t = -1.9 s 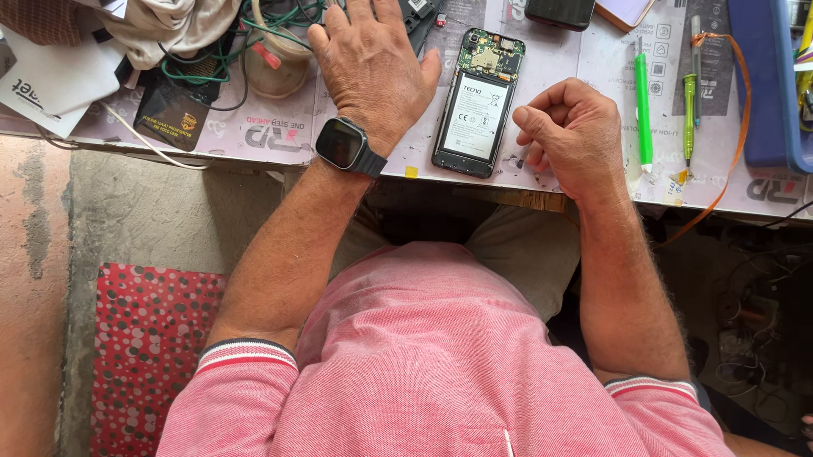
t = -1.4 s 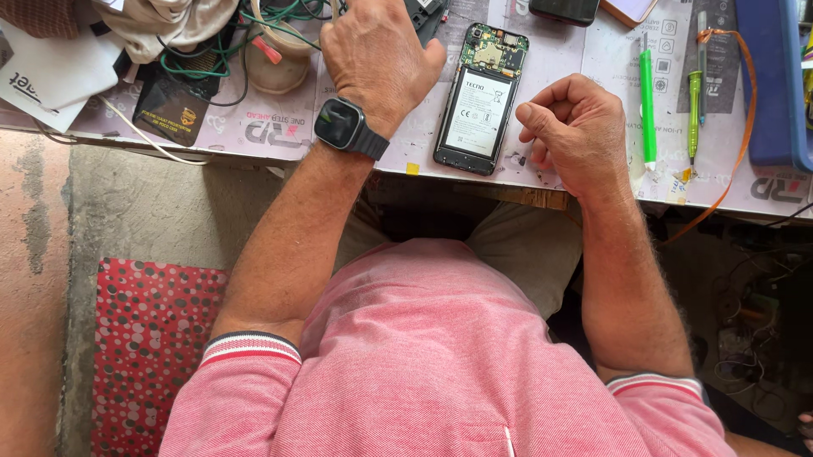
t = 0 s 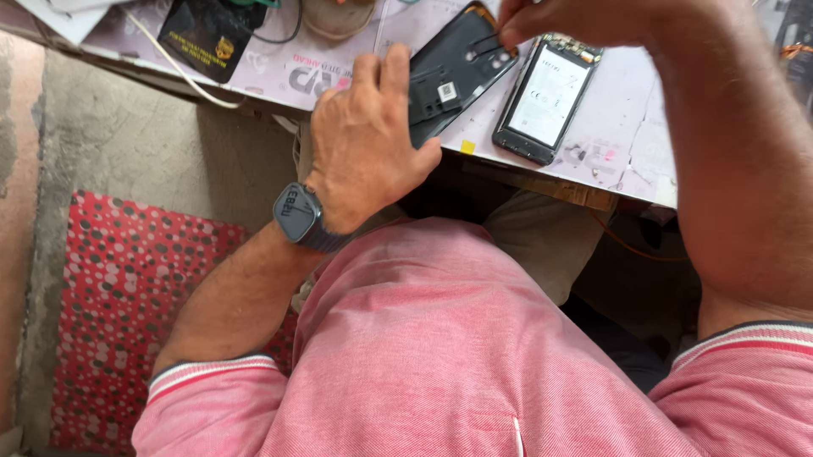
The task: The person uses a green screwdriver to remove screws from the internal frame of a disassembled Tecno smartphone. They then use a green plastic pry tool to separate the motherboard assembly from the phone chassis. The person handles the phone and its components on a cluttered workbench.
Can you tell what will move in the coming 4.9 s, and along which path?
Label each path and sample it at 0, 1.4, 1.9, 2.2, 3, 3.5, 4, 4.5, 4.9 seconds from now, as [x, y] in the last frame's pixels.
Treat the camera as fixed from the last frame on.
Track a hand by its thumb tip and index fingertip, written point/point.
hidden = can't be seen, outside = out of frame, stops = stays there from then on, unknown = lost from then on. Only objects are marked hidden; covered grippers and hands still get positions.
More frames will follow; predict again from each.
opened Tecno phone with exposed battery: [547, 96] [547, 96] [499, 53] [462, 14] outside stops
black phone back cover: [451, 74] [438, 50] [430, 53] [393, 82] hidden hidden hidden hidden hidden
small SIM card tray: [486, 39] [420, 27] [420, 27] hidden hidden hidden hidden hidden hidden
left hand: [431, 141]/[394, 48] [427, 116]/[389, 33] [438, 119]/[390, 18] [429, 110]/[387, 13] [373, 100]/outside [318, 89]/outside [326, 102]/outside [333, 102]/outside [344, 104]/outside
right hand: [485, 33]/[482, 24] [525, 124]/[620, 27] [532, 49]/[523, 42] [476, 19]/[474, 10] [608, 22]/[534, 27] [708, 60]/[543, 29] [710, 63]/[538, 34] [698, 54]/[532, 31] [692, 54]/[533, 32]

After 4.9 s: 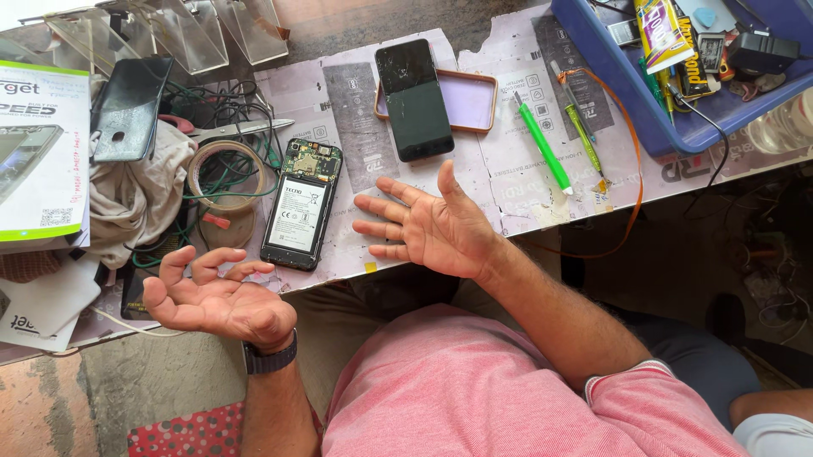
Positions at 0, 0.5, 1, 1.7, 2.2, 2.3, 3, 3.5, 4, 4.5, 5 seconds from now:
dark maroon Vivo phone: [414, 100] [414, 100] [419, 99] [464, 121] [431, 203] [425, 219] [428, 235] [449, 240] [459, 227] [446, 238] [332, 309]
left hand: [245, 307]/[143, 278] [253, 304]/[141, 273] [268, 293]/[155, 267] [269, 300]/[167, 265] [370, 263]/[342, 219] [378, 243]/[344, 195] [381, 215]/[380, 207] [400, 215]/[401, 214] [411, 224]/[384, 186] [415, 244]/[408, 220] [265, 321]/[294, 272]
right hand: [454, 161]/[374, 180] [447, 173]/[367, 183] [400, 143]/[441, 93] [510, 123]/[442, 117] [494, 190]/[426, 201] [487, 205]/[416, 212] [492, 225]/[416, 232] [510, 222]/[426, 225] [465, 238]/[476, 222] [448, 249]/[455, 229] [356, 302]/[353, 291]

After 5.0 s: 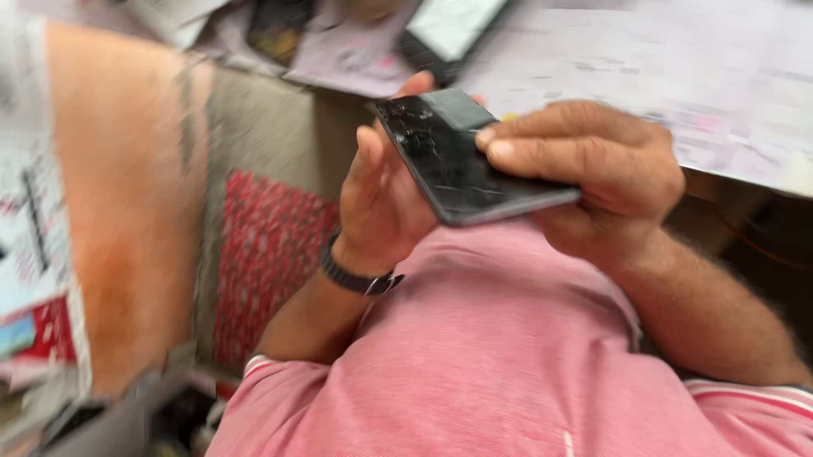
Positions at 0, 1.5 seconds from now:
dark maroon Vivo phone: [460, 159] [392, 103]
left hand: [365, 130]/[423, 80] [329, 117]/[369, 81]
right hand: [493, 164]/[501, 147] [409, 110]/[407, 83]

